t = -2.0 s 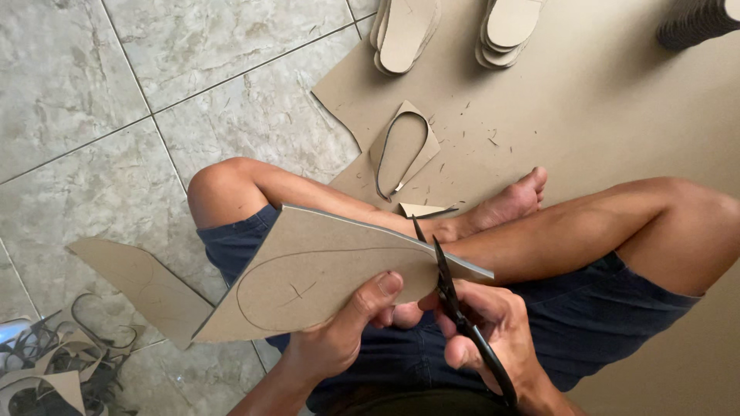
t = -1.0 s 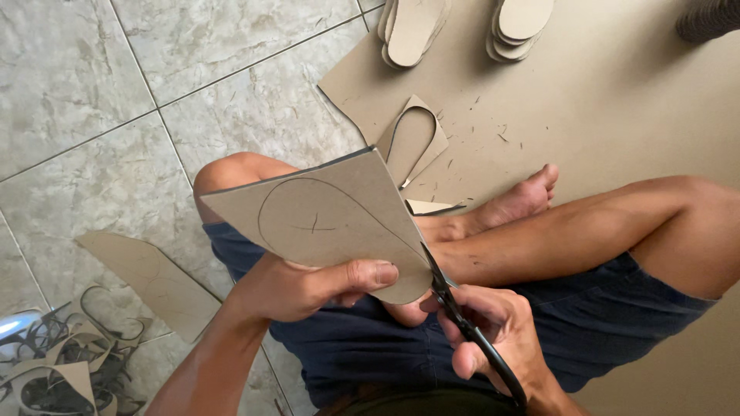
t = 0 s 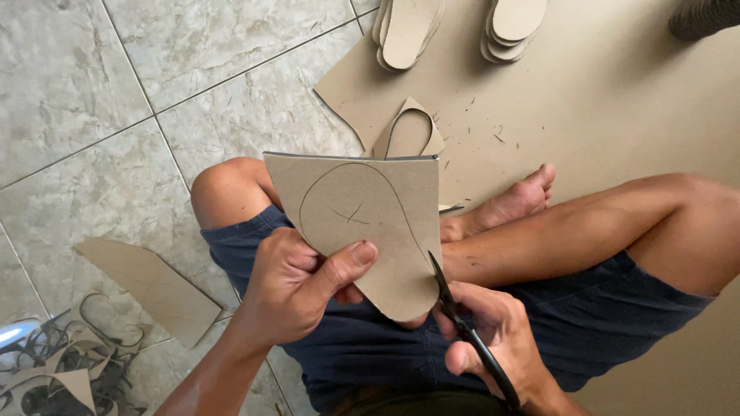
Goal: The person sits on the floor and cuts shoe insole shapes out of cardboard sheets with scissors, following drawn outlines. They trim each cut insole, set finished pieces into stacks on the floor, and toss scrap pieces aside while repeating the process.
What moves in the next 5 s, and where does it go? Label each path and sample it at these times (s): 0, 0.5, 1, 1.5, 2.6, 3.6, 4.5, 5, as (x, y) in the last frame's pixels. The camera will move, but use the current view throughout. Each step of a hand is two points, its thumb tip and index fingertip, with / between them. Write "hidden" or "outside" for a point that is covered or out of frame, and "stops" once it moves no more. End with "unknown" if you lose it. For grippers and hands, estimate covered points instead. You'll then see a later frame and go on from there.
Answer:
black-handled scissors: (457, 318) (467, 319) (473, 319) (466, 293) (462, 301) (469, 312) stops
cardboard insole piece marked with an X: (368, 229) (388, 245) (407, 268) (419, 290) (403, 295) (419, 316) (402, 318) (372, 306)
left hand: (367, 249)/(370, 272) (387, 264)/(392, 286) (400, 284)/(406, 311) (394, 277)/(409, 275) (388, 260)/(402, 259) (406, 285)/(418, 284) (403, 291)/(416, 291) (334, 213)/(401, 246)
right hand: (462, 365)/(429, 313) (438, 337)/(442, 315) (441, 335)/(447, 315) (445, 335)/(446, 314) (450, 319)/(445, 312) (442, 324)/(439, 299) (441, 337)/(453, 328) (445, 342)/(440, 314)

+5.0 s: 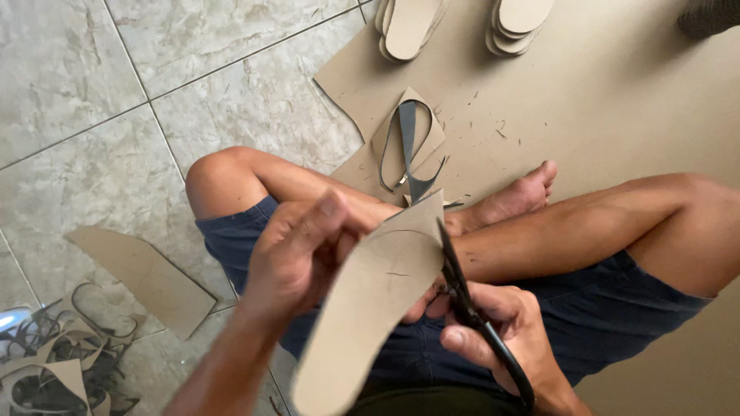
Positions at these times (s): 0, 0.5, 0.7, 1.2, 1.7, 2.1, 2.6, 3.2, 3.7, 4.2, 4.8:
black-handled scissors: (466, 307) (465, 303) (466, 306) (463, 307) (459, 309) (461, 316) (457, 320) (459, 324) (484, 271) (479, 253) (471, 254)
cardboard insole piece marked with an X: (370, 300) (367, 276) (366, 280) (351, 272) (340, 275) (345, 283) (345, 280) (340, 275) (418, 290) (422, 254) (436, 269)
left hand: (334, 205)/(403, 241) (399, 268)/(419, 259) (400, 272)/(414, 261) (387, 257)/(403, 254) (388, 270)/(396, 272) (394, 285)/(403, 281) (388, 296)/(392, 295) (368, 308)/(390, 283) (429, 297)/(432, 247) (408, 276)/(413, 260) (426, 255)/(436, 232)
right hand: (443, 338)/(438, 310) (456, 340)/(429, 273) (460, 347)/(433, 295) (457, 354)/(434, 303) (458, 358)/(443, 317) (466, 362)/(441, 311) (462, 374)/(439, 327) (461, 389)/(466, 349) (449, 313)/(433, 298) (470, 257)/(444, 273) (454, 278)/(437, 279)

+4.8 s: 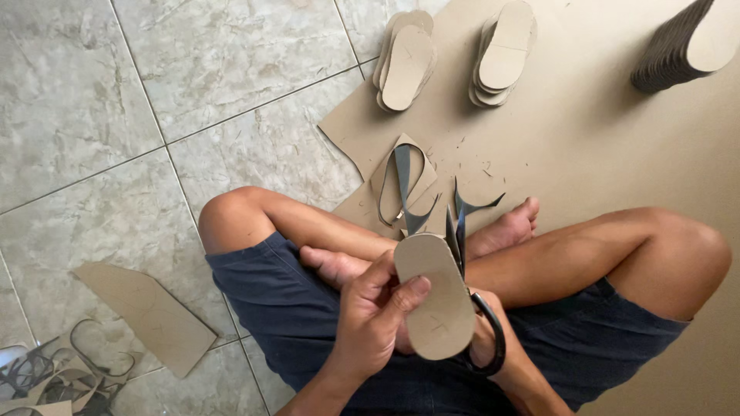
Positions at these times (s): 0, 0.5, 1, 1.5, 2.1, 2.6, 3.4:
black-handled scissors: (466, 283) (481, 295) (476, 293) (482, 303) (491, 310) (501, 319) (467, 275)
cardboard insole piece marked with an X: (434, 296) (412, 321) (418, 333) (412, 336) (394, 334) (383, 339) (428, 272)
left hand: (425, 282)/(433, 261) (410, 294)/(415, 294) (417, 305)/(429, 290) (416, 306)/(430, 294) (407, 310)/(419, 304) (399, 315)/(408, 306) (417, 289)/(421, 261)
right hand: (450, 307)/(435, 309) (459, 345)/(491, 265) (457, 321)/(483, 266) (461, 328)/(490, 293) (471, 337)/(507, 319) (496, 347)/(513, 328) (454, 290)/(440, 308)

